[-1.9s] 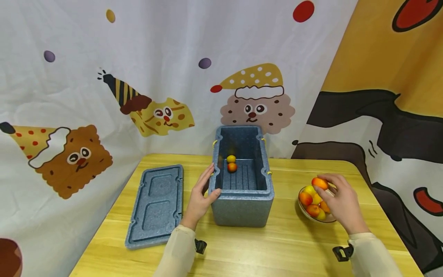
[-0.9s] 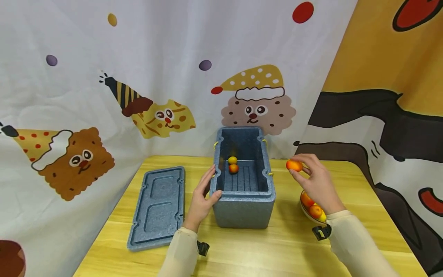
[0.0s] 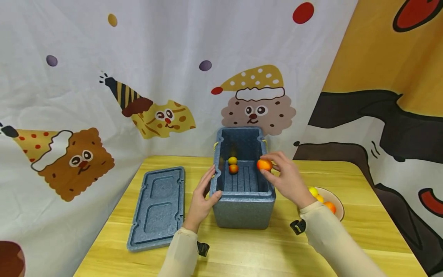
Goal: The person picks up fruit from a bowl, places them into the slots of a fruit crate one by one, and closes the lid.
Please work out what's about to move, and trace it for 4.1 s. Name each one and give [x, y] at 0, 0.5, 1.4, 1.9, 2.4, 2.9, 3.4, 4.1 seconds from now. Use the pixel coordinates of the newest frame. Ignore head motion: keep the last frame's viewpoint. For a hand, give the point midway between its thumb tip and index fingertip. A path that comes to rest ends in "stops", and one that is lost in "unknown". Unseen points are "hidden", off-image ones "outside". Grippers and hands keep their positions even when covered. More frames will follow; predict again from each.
orange-red fruit: [264, 165] [257, 168] [251, 176] [253, 182] stops
right hand: [262, 165] [254, 168] [249, 170] [256, 170] [274, 168] [292, 176] [303, 188] [308, 199]

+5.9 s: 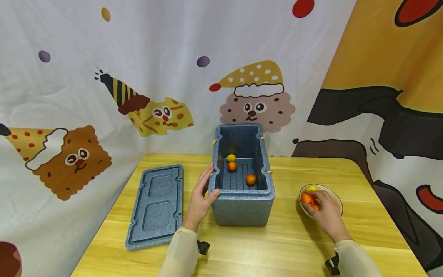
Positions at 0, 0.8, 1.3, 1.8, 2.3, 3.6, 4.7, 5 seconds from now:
orange-red fruit: [307, 199] [307, 196] [301, 185] [287, 172] [279, 162] [258, 164] [253, 169] [253, 187]
right hand: [308, 200] [309, 197] [302, 186] [288, 174] [279, 164] [259, 165] [251, 172] [251, 172]

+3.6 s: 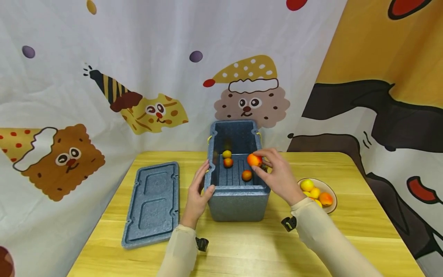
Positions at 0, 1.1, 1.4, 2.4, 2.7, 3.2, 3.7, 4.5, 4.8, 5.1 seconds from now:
orange-red fruit: [254, 160] [248, 165] [249, 183] stops
right hand: [254, 161] [247, 168] [247, 168] [261, 162] [273, 162] [284, 171] [297, 177] [305, 184] stops

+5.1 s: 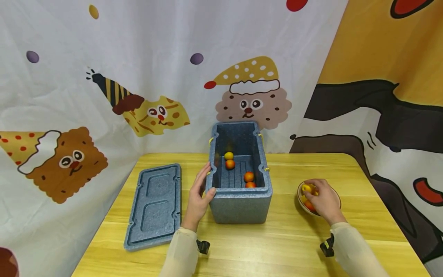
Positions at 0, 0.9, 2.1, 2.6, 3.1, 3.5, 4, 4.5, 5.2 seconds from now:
yellow fruit: [307, 189] [306, 188] [309, 181] [302, 167] [289, 163] [280, 162] [264, 162] [255, 164] [246, 166]
right hand: [307, 188] [307, 188] [309, 181] [303, 168] [289, 163] [278, 161] [264, 162] [253, 164] [246, 167]

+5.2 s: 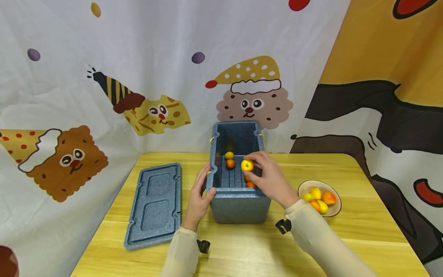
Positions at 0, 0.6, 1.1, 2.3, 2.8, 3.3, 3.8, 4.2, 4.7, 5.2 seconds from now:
yellow fruit: [247, 165] [243, 167] [229, 187] stops
right hand: [247, 167] [241, 169] [241, 169] [266, 165] [289, 176] [306, 189] [308, 193] [307, 193] [305, 194] [307, 197]

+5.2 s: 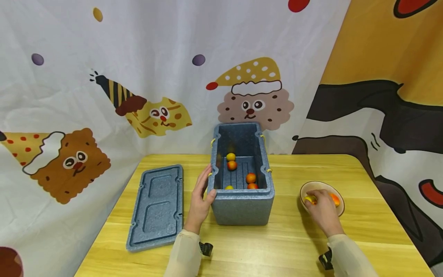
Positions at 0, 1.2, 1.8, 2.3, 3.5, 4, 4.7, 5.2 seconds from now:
yellow fruit: [309, 199] [308, 200] [309, 200] [308, 200] [309, 193] [310, 184] [297, 166] [273, 160]
right hand: [309, 198] [308, 200] [308, 201] [308, 202] [309, 191] [310, 183] [296, 164] [274, 159]

